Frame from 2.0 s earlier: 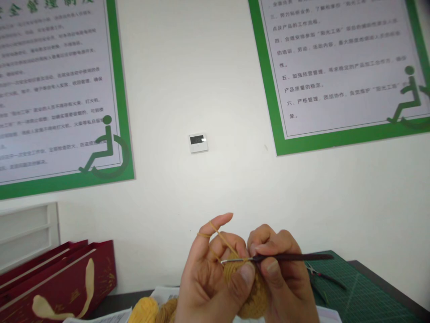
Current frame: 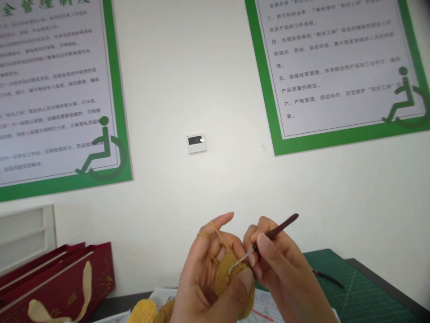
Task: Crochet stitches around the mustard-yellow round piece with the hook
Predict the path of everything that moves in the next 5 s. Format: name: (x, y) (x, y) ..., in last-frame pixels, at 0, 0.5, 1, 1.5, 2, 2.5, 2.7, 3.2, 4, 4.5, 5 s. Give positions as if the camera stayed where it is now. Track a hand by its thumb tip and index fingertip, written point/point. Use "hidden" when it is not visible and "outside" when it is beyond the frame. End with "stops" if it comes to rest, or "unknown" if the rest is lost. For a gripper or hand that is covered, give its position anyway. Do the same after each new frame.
crochet hook with dark red handle: (263, 241) (277, 239) (278, 241) (278, 240) (268, 251) (270, 267) (298, 274) (276, 244) (276, 247) (294, 242) (278, 247)
mustard-yellow round crochet piece: (234, 282) (243, 278) (241, 273) (241, 270) (242, 273) (243, 275) (253, 288) (246, 284) stops
left hand: (251, 266)/(230, 216) (242, 258)/(229, 217) (245, 259)/(218, 213) (248, 261)/(206, 210) (247, 267)/(198, 208) (255, 270)/(205, 210) (251, 287)/(237, 218) (249, 275)/(220, 208) (248, 278)/(226, 211) (239, 290)/(245, 222) (254, 279)/(236, 220)
right hand: (257, 233)/(258, 253) (266, 240)/(259, 245) (265, 243)/(259, 246) (264, 245)/(258, 246) (262, 253)/(261, 257) (252, 276)/(258, 275) (275, 278)/(272, 270) (270, 235)/(268, 249) (269, 238)/(268, 253) (294, 239)/(283, 247) (264, 254)/(261, 251)

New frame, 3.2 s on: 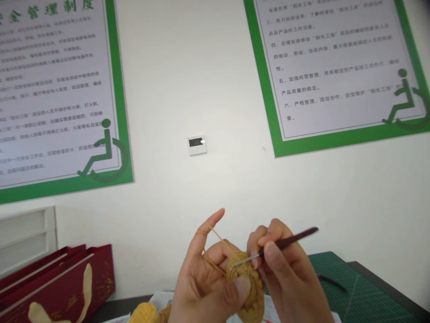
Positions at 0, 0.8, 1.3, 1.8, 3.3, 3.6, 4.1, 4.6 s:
crochet hook with dark red handle: (275, 247) (275, 250) (294, 244) (277, 250) (297, 245) (300, 245) (292, 257) (290, 280)
left hand: (249, 277)/(220, 210) (248, 280)/(226, 213) (239, 292)/(245, 224) (253, 282)/(236, 222) (246, 290)/(244, 233) (246, 289)/(243, 232) (248, 291)/(242, 231) (246, 283)/(229, 217)
right hand: (269, 238)/(268, 252) (269, 241)/(268, 255) (294, 241)/(283, 249) (264, 256)/(261, 254) (299, 250)/(287, 251) (298, 251)/(285, 252) (285, 266)/(276, 263) (265, 285)/(263, 274)

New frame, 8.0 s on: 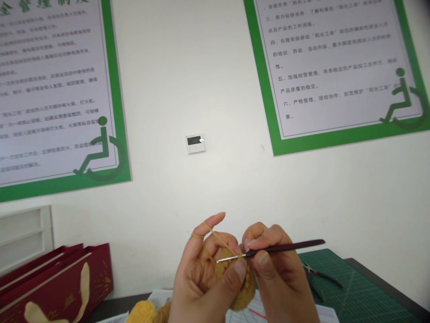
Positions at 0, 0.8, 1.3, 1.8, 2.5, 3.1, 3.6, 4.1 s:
crochet hook with dark red handle: (271, 249) (262, 241) (266, 242) (271, 243) (271, 245) (284, 239) (290, 236) (289, 234)
mustard-yellow round crochet piece: (236, 281) (240, 289) (242, 296) (237, 296) (234, 287) (238, 271) (236, 266) (236, 267)
left hand: (245, 255)/(222, 215) (251, 271)/(224, 209) (248, 294)/(232, 211) (246, 301)/(241, 223) (249, 264)/(236, 226) (240, 260)/(227, 221) (234, 260)/(224, 223) (235, 259)/(224, 223)
right hand: (261, 252)/(254, 253) (266, 230)/(256, 246) (271, 229)/(260, 245) (272, 230)/(264, 248) (263, 249)/(256, 250) (272, 242)/(264, 244) (281, 237)/(272, 242) (282, 233)/(272, 239)

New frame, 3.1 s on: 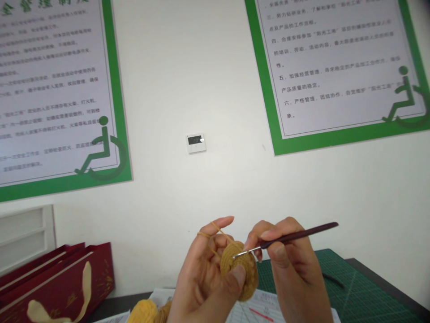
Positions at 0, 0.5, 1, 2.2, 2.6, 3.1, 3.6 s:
crochet hook with dark red handle: (286, 239) (292, 236) (291, 234) (300, 290) (292, 294) (305, 239) (302, 238)
mustard-yellow round crochet piece: (239, 271) (238, 266) (238, 267) (240, 267) (247, 267) (249, 267) (251, 269)
right hand: (273, 242)/(265, 244) (283, 237)/(274, 241) (284, 233)/(273, 239) (278, 278)/(273, 267) (285, 294)/(282, 278) (291, 240)/(281, 239) (291, 242)/(281, 243)

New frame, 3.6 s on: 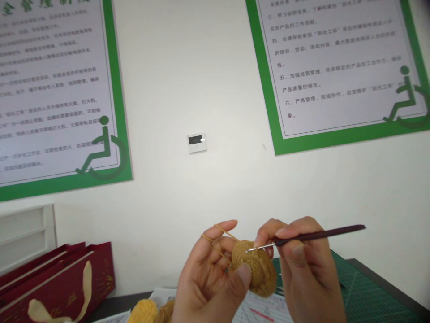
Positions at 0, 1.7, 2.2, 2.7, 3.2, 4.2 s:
crochet hook with dark red handle: (306, 237) (295, 297) (274, 281) (343, 277) (342, 263) (296, 260)
mustard-yellow round crochet piece: (254, 268) hidden (246, 261) (253, 263) (243, 278) (250, 288)
right hand: (294, 241)/(284, 242) (304, 307)/(293, 299) (264, 281)/(266, 283) (294, 263)/(289, 256) (300, 258)/(289, 258) (281, 269)/(273, 262)

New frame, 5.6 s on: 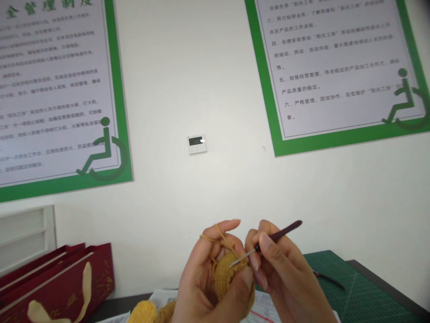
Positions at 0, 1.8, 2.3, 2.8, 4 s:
crochet hook with dark red handle: (266, 242) (277, 287) (288, 263) (280, 243) (276, 279)
mustard-yellow round crochet piece: (234, 282) (250, 285) (250, 289) (249, 290) (250, 286)
left hand: (255, 262)/(239, 224) (255, 276)/(234, 221) (254, 291)/(226, 209) (254, 295)/(233, 212) (257, 283)/(240, 218)
right hand: (261, 230)/(261, 258) (266, 274)/(269, 271) (286, 271)/(274, 270) (280, 231)/(272, 251) (266, 277)/(268, 278)

